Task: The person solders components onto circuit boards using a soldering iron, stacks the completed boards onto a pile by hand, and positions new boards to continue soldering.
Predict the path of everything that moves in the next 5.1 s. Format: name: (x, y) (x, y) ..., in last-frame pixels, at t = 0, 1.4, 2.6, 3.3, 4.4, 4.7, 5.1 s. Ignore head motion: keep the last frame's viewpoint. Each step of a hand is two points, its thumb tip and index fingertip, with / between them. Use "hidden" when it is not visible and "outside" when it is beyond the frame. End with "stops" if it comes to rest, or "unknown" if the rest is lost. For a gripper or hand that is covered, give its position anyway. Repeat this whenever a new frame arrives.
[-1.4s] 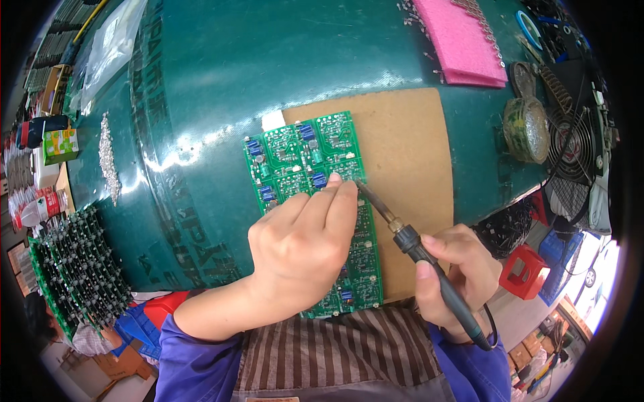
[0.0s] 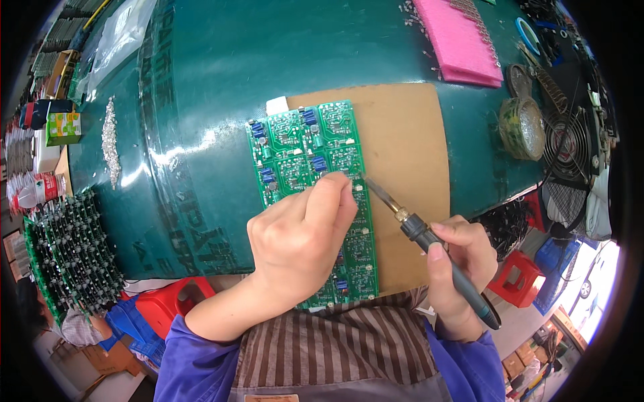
soldering iron with dark handle: (433, 247) (435, 277) (421, 281) (538, 215) (418, 309) stops
left hand: (340, 189)/(338, 188) (342, 225)/(349, 210) (343, 223)/(349, 211) (331, 236)/(348, 219) (345, 256)/(352, 256) stops
right hand: (427, 248)/(435, 228) (429, 280)/(442, 263) (414, 283)/(426, 267) (531, 211)/(540, 201) (412, 309)/(424, 297) stops

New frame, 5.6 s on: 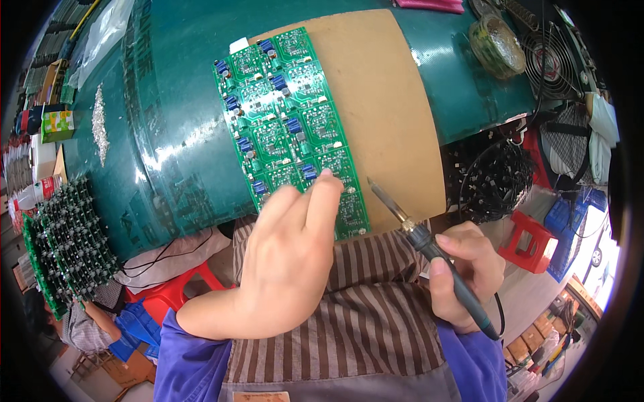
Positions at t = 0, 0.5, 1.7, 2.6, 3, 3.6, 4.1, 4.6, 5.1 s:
soldering iron with dark handle: (435, 255) (421, 278) (477, 239) (351, 107) (343, 105) (339, 108) (338, 110) (363, 136) (357, 158)
green circuit board panel: (291, 131) (290, 135) (289, 133) (287, 128) (287, 128) (283, 124) (280, 124) (266, 112) (283, 125)
left hand: (329, 204)/(337, 193) (342, 225)/(344, 225) (336, 232)/(343, 224) (226, 80)/(217, 73) (248, 90)/(244, 80) (252, 93)/(248, 76) (255, 94)/(251, 78) (242, 106)/(236, 89) (266, 128)/(258, 118)
right hand: (430, 262)/(441, 241) (415, 281)/(427, 266) (481, 238)/(490, 221) (340, 108)/(353, 88) (338, 110)/(350, 88) (335, 114)/(347, 93) (334, 116)/(346, 95) (359, 144)/(372, 115) (353, 168)/(366, 141)

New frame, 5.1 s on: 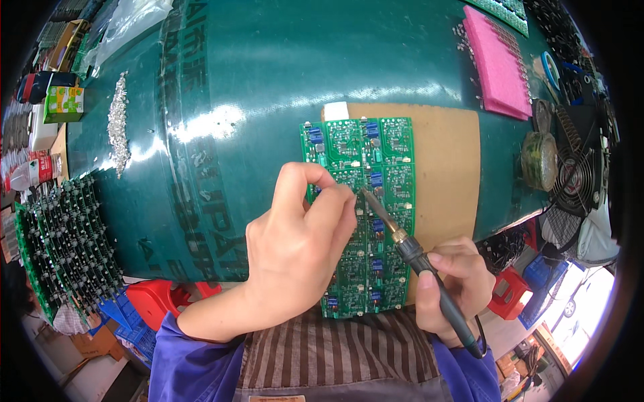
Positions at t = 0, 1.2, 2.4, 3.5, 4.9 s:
soldering iron with dark handle: (424, 267) (544, 245) (415, 301) (421, 321) (408, 329)
green circuit board panel: (363, 216) (383, 224) (362, 220) (365, 223) (360, 218)
left hand: (340, 206)/(338, 200) (234, 205)/(239, 188) (337, 243)/(344, 236) (336, 274)/(343, 270) (339, 283)/(346, 278)
right hand: (417, 273)/(436, 258) (541, 241)/(545, 237) (411, 305)/(427, 294) (415, 326)/(431, 317) (404, 330)/(418, 323)

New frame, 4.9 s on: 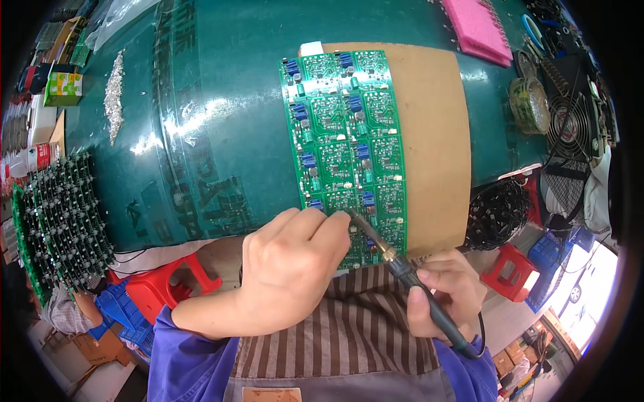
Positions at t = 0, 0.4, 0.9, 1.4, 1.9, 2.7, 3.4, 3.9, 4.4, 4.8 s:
soldering iron with dark handle: (413, 283) (553, 216) (461, 346) (402, 364) (400, 360) (440, 349) (568, 190) (560, 210) (560, 203) (562, 179)
green circuit board panel: (347, 156) (347, 160) (354, 160) (350, 159) (351, 158) (351, 162) (450, 188) (419, 207) (422, 208) (131, 116)
left hand: (331, 233)/(338, 224) (294, 220)/(304, 210) (328, 260)/(336, 258) (331, 256)/(337, 256) (335, 257)/(345, 250) (331, 253)/(335, 241) (378, 287)/(430, 270) (311, 227)/(317, 206) (306, 215)/(321, 209) (151, 237)/(145, 232)
right hand: (409, 286)/(423, 274) (528, 211)/(537, 206) (440, 295)/(456, 283) (404, 310)/(418, 302) (400, 312)/(415, 306) (461, 308)/(468, 274) (496, 165)/(545, 138) (485, 196)/(531, 179) (485, 192)/(531, 177) (569, 196)/(555, 147)

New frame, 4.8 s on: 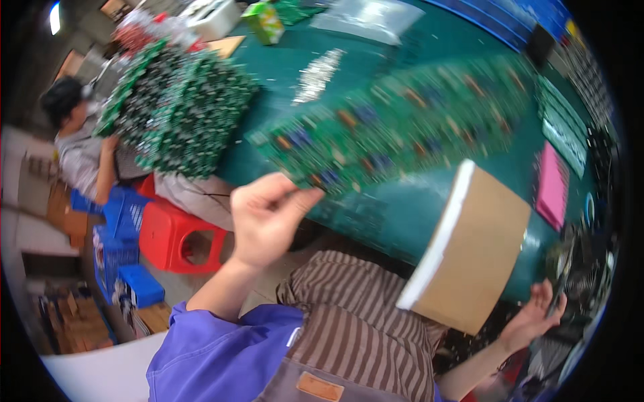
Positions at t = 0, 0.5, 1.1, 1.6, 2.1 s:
soldering iron with dark handle: (556, 296) (559, 300) (572, 303) (578, 269) (592, 254)
green circuit board panel: (392, 123) (141, 110) (159, 91) stops
left hand: (311, 193)/(312, 186) (129, 157)/(130, 164) (136, 174)/(144, 178) (220, 186)/(223, 183) (224, 190)/(226, 189)
right hand: (557, 322)/(560, 290) (567, 317)/(569, 277) (569, 318)/(564, 303) (559, 291)/(554, 277) (507, 300)/(507, 301)

